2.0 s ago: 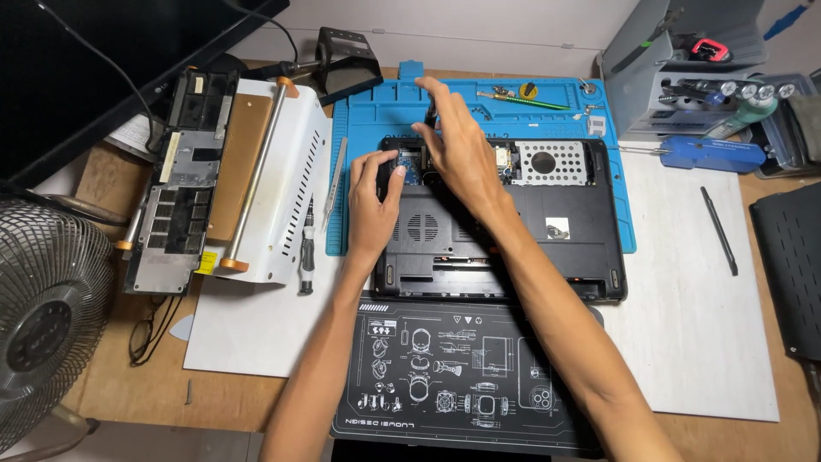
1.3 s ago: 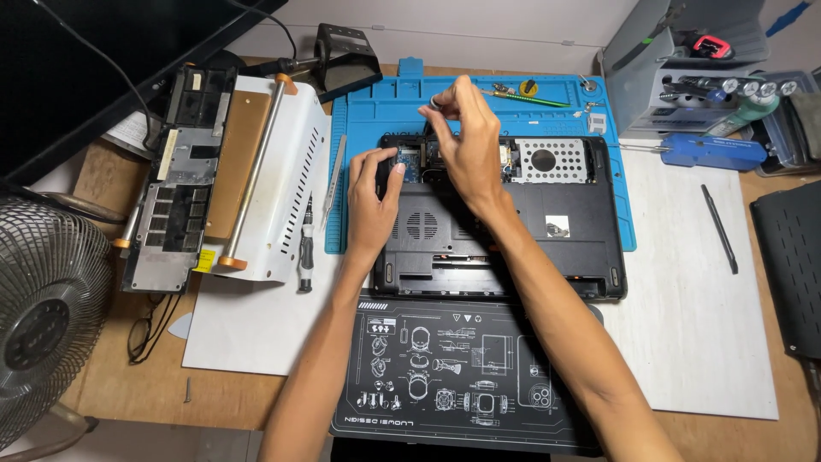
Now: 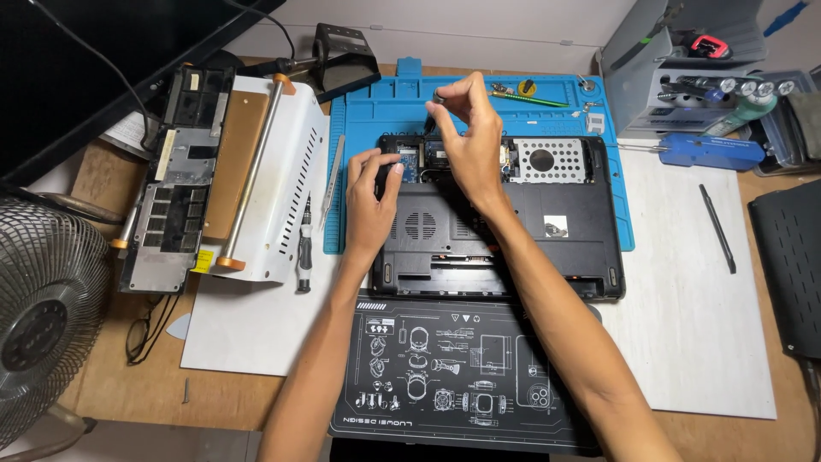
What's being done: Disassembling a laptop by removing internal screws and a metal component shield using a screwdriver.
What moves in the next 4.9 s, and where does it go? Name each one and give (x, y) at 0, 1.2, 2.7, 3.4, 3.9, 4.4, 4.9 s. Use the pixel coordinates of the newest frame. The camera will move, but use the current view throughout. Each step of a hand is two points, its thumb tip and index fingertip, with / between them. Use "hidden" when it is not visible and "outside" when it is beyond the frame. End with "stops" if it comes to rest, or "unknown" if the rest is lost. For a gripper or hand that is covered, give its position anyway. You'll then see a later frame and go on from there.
black precision screwdriver: (431, 119) (432, 115) (432, 116) (432, 114) (434, 113) (417, 117) (412, 123)

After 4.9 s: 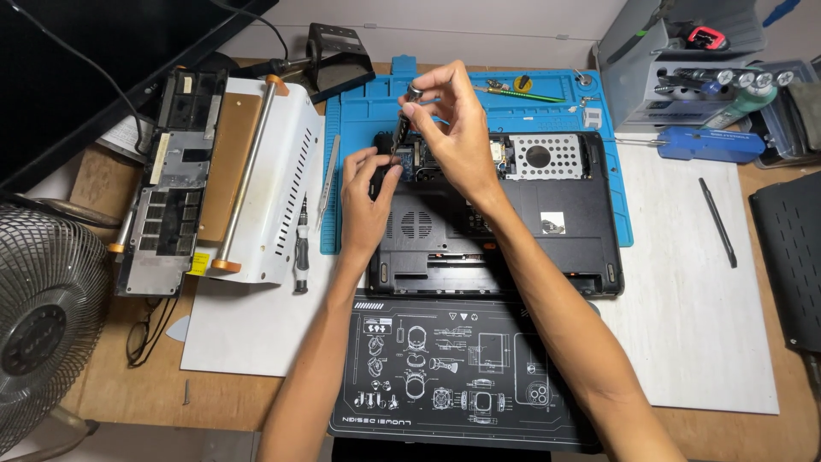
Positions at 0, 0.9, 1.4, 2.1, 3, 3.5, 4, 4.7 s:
black precision screwdriver: (403, 122) (395, 130) (395, 131) (392, 134) (409, 110) (638, 114) (657, 144) (644, 148)
left hand: (396, 169)/(397, 162) (388, 166)/(395, 171) (388, 167)/(397, 170) (389, 167)/(399, 169) (405, 173)/(387, 147) stops
right hand: (406, 102)/(419, 91) (396, 114)/(402, 101) (394, 118)/(401, 103) (386, 120)/(399, 109) (403, 121)/(409, 74) (611, 126)/(667, 93) (653, 151)/(699, 124) (642, 158)/(678, 130)

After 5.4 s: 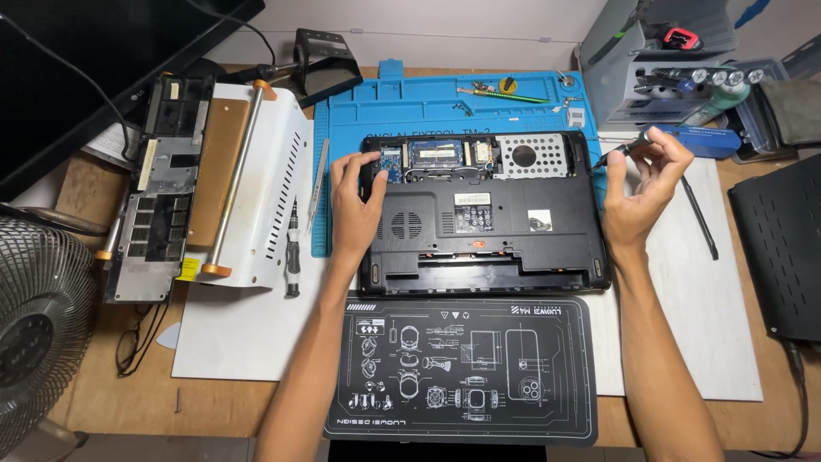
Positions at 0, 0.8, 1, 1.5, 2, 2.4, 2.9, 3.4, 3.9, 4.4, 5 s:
black precision screwdriver: (625, 150) (623, 145) (622, 150) (621, 150) (620, 148) (621, 151) (622, 149) (632, 137) (429, 151) (414, 154) (409, 153)
right hand: (619, 153)/(651, 136) (622, 156)/(650, 127) (614, 154)/(648, 134) (608, 152)/(648, 138) (610, 151)/(647, 129) (608, 154)/(648, 136) (611, 153)/(648, 134) (621, 143)/(675, 126) (429, 159)/(446, 128) (417, 162)/(421, 131) (404, 166)/(411, 137)

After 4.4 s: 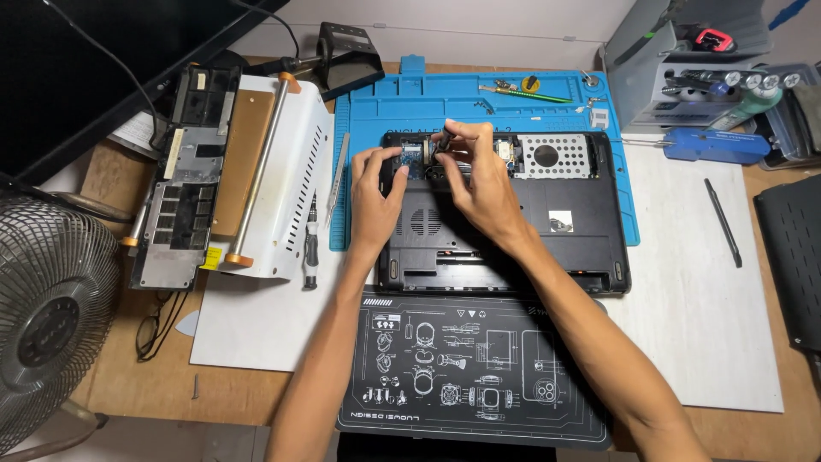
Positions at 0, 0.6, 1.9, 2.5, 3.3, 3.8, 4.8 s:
black precision screwdriver: (439, 149) (433, 148) (541, 102) (540, 101) (527, 108) (526, 110) (518, 104)
right hand: (441, 158)/(446, 126) (427, 161)/(436, 132) (524, 108)/(538, 102) (537, 106)/(540, 102) (526, 110)/(524, 106) (522, 114)/(521, 108) (525, 102)/(519, 97)

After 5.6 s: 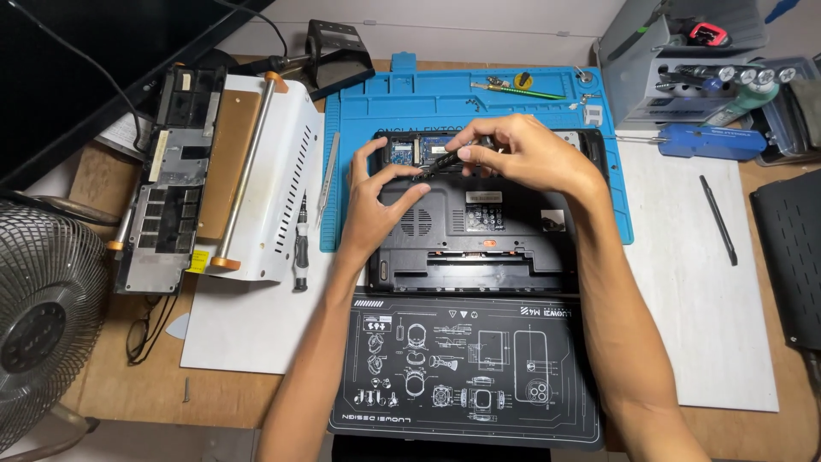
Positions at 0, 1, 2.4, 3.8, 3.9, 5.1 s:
black precision screwdriver: (449, 159) (475, 158) (447, 164) (440, 151) (442, 151) (530, 109)
left hand: (427, 187)/(418, 175) (432, 201)/(437, 195) (417, 182)/(421, 184) (415, 178)/(417, 172) (420, 179)/(416, 156) (421, 185)/(419, 163)
right hand: (462, 155)/(451, 155) (485, 158)/(475, 159) (454, 161)/(444, 162) (430, 165)/(433, 143) (435, 162)/(440, 139) (533, 121)/(527, 111)

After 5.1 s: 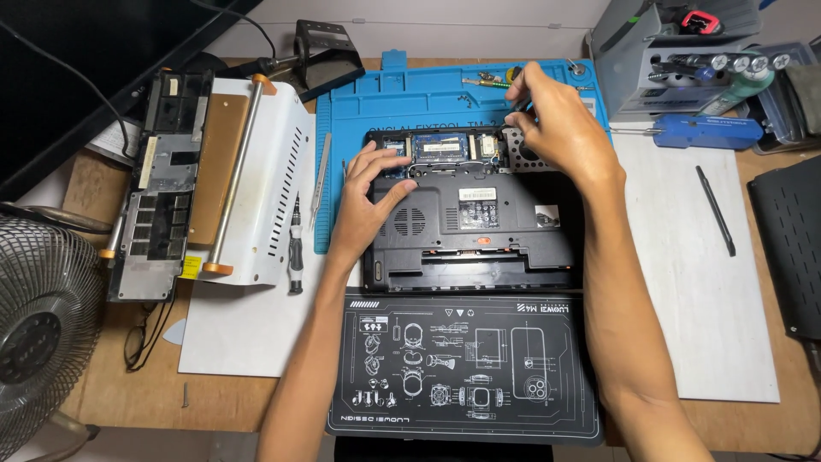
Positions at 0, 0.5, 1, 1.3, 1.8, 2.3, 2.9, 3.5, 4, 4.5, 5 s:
left hand: (412, 184)/(410, 161) (412, 183)/(410, 162) (411, 183)/(410, 163) (411, 183)/(410, 163) (410, 182)/(410, 163) (409, 183)/(410, 163) (412, 187)/(417, 174) (417, 194)/(422, 188) stops
right hand: (523, 116)/(517, 106) (506, 114)/(510, 96) (505, 102)/(506, 81) (498, 106)/(510, 88) (497, 101)/(514, 87) (510, 113)/(508, 90) (513, 113)/(512, 88) (507, 109)/(511, 90) (510, 109)/(512, 90) (510, 108)/(511, 90) (496, 102)/(514, 88)

